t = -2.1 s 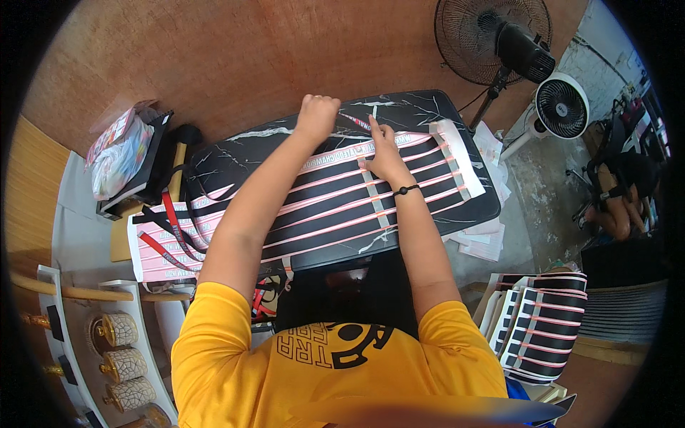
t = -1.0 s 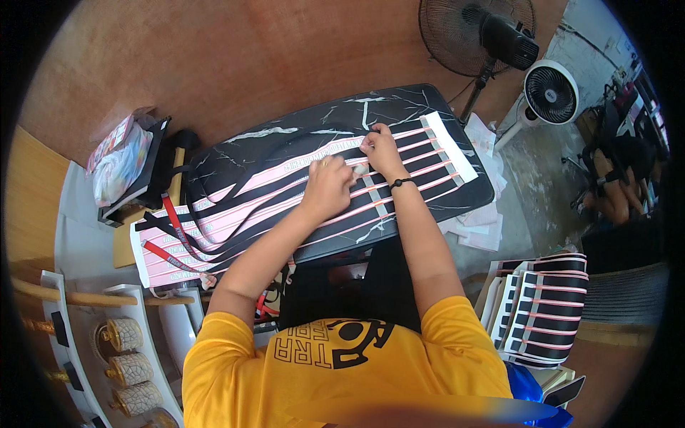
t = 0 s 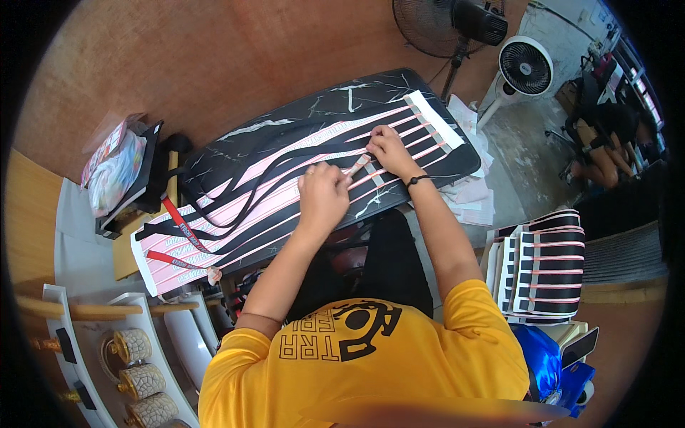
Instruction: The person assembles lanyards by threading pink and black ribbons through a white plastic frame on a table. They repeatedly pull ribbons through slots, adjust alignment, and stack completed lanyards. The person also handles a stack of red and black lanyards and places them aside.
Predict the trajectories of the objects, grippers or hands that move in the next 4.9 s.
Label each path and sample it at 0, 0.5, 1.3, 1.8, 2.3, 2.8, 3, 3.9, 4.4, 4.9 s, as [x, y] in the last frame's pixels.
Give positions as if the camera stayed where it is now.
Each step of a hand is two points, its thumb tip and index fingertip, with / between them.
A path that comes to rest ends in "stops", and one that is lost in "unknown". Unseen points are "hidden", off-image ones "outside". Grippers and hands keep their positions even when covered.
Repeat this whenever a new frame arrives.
strip of pink-stained tape: [366, 164] [364, 172] [371, 204] [390, 225] [383, 208] stops
strip of pink-stained tape: [428, 124] [428, 124] [428, 124] [428, 124] [428, 124] [428, 124] [437, 140] stops
left hand: [347, 181]/[342, 182] [343, 193]/[337, 196] [357, 237]/[350, 239] [379, 287]/[389, 271] [430, 321]/[432, 312] [355, 177]/[343, 150] [350, 186]/[338, 157] [400, 101]/[399, 102] [402, 99]/[399, 103] [393, 107]/[401, 99]
right hand: [367, 148]/[370, 147] [378, 156]/[379, 156] [385, 171]/[386, 167] [384, 168]/[387, 165] [385, 169]/[388, 165] [400, 128]/[403, 123] [404, 108]/[414, 107] [402, 104]/[406, 106] stops

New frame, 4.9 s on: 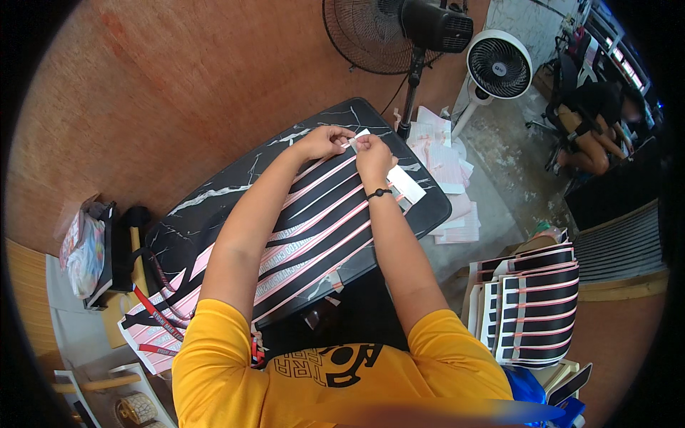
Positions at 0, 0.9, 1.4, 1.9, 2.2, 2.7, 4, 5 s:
strip of pink-stained tape: [395, 189] [362, 145] [357, 144] [357, 143] [355, 145] [357, 145] stops
single black and red lanyard ribbon: hidden [228, 231] [228, 230] [227, 227] hidden hidden [221, 228] [226, 202]
left hand: [344, 148]/[353, 137] [347, 145]/[357, 124] [350, 147]/[353, 138] [352, 144]/[356, 135] [350, 146]/[360, 138] [351, 146]/[357, 140] [346, 134]/[356, 118] [326, 128]/[323, 116]

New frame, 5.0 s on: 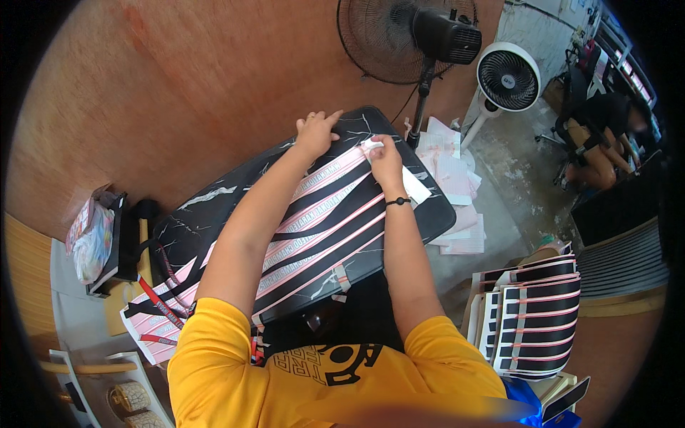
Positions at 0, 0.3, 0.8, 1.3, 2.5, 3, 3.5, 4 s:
pink printed transfer paper sheet: [284, 241] [296, 243] [300, 244] [302, 243] [249, 239] [258, 237] [258, 246] [258, 246]
bunch of black and red lanyard ribbons: [289, 235] [289, 235] [289, 235] [289, 235] [289, 235] [258, 239] stops
strip of pink-stained tape: [370, 150] [372, 156] [375, 156] [373, 158] [387, 162] [389, 166] [394, 159] [400, 162]
single black and red lanyard ribbon: [238, 198] [229, 209] stops
left hand: [337, 134]/[335, 122] [369, 162]/[356, 156] [368, 164]/[357, 156] [366, 156]/[356, 156] [351, 142]/[348, 139] [365, 156]/[359, 166] [374, 168]/[367, 165] [373, 170]/[364, 170]
right hand: [373, 153]/[375, 142] [379, 150]/[378, 133] [378, 152]/[372, 141] [374, 154]/[370, 144] [390, 142]/[387, 140] [399, 145]/[406, 140] [398, 141]/[404, 131] [429, 145]/[436, 145]

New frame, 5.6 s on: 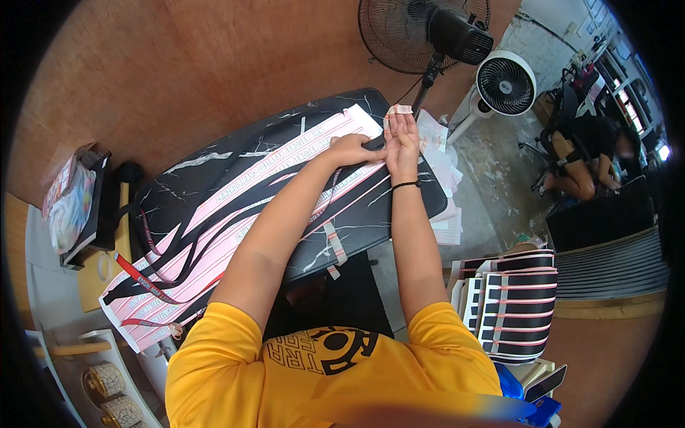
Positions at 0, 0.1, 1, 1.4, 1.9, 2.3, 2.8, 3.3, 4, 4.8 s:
pink printed transfer paper sheet: [238, 219] [238, 219] [238, 219] [238, 219] [238, 219] [238, 219] [238, 219] [238, 219] [261, 178] [208, 154]
bunch of black and red lanyard ribbons: [241, 207] [241, 207] [243, 203] [242, 204] [234, 207] [233, 207] [233, 208] [224, 218] [135, 191] [82, 371]
strip of pink-stained tape: [398, 110] [399, 110] [409, 155] [422, 170] [441, 166] [431, 165] [425, 176] [413, 160] [369, 210] [369, 210]
left hand: [382, 152]/[368, 153] [383, 158]/[369, 155] [385, 166]/[366, 143] [383, 169]/[367, 139] [373, 154]/[370, 142] [372, 174]/[369, 149] [367, 159]/[370, 149] [356, 136]/[352, 114] unknown
right hand: [401, 123]/[406, 109] [401, 123]/[405, 109] [455, 152]/[452, 154] [478, 180]/[476, 182] [460, 158]/[465, 150] [462, 147]/[468, 138] [440, 153]/[458, 135] [422, 154]/[445, 136] [343, 162]/[374, 116] [366, 152]/[376, 129]

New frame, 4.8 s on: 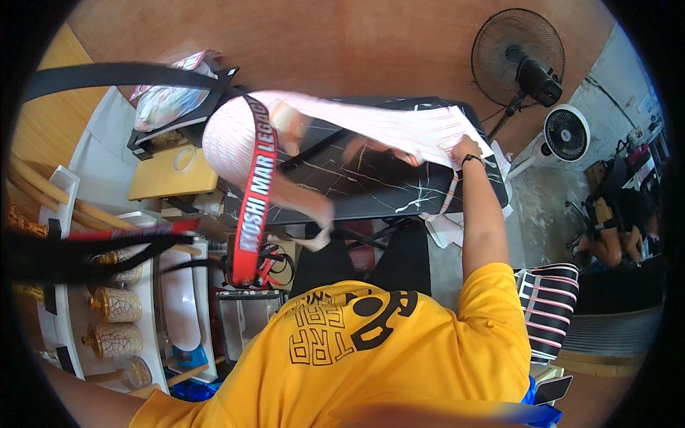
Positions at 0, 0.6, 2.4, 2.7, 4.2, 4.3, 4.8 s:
pink printed transfer paper sheet: [316, 112] [348, 193] [404, 196] stops
bunch of black and red lanyard ribbons: [96, 244] [78, 329] hidden outside [479, 419] stops
left hand: [171, 101]/[162, 88] [174, 163]/[167, 152] [361, 80]/[365, 79] [508, 98]/[514, 105] [477, 297]/[485, 292] [447, 263]/[464, 251] [443, 326]/[464, 318]
right hand: [452, 154]/[463, 140] [460, 137]/[462, 128] unknown

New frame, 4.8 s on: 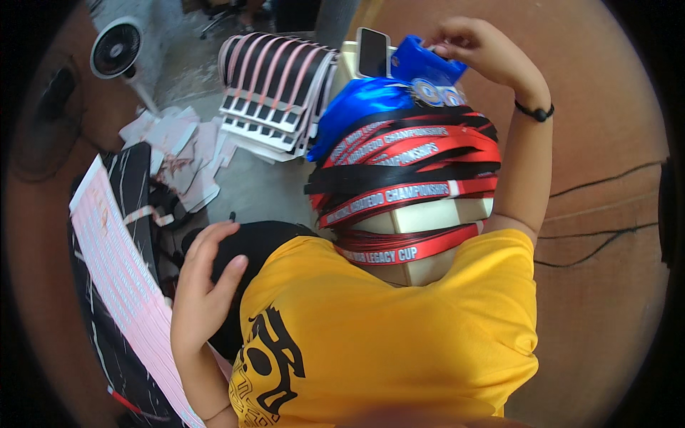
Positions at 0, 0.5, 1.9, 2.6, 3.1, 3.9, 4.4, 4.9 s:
bunch of black and red lanyard ribbons: [405, 158] [422, 141] [413, 142] [417, 140] [412, 142] [416, 142] [414, 142] [426, 121]
left hand: [241, 261]/[233, 229] [389, 194]/[393, 146] unknown
right hand: [436, 51]/[429, 46] [471, 132]/[466, 125] [466, 136]/[466, 133] [466, 139]/[462, 134] [463, 137]/[459, 135] [464, 140]/[460, 138] [463, 141]/[465, 134] [470, 113]/[472, 109]

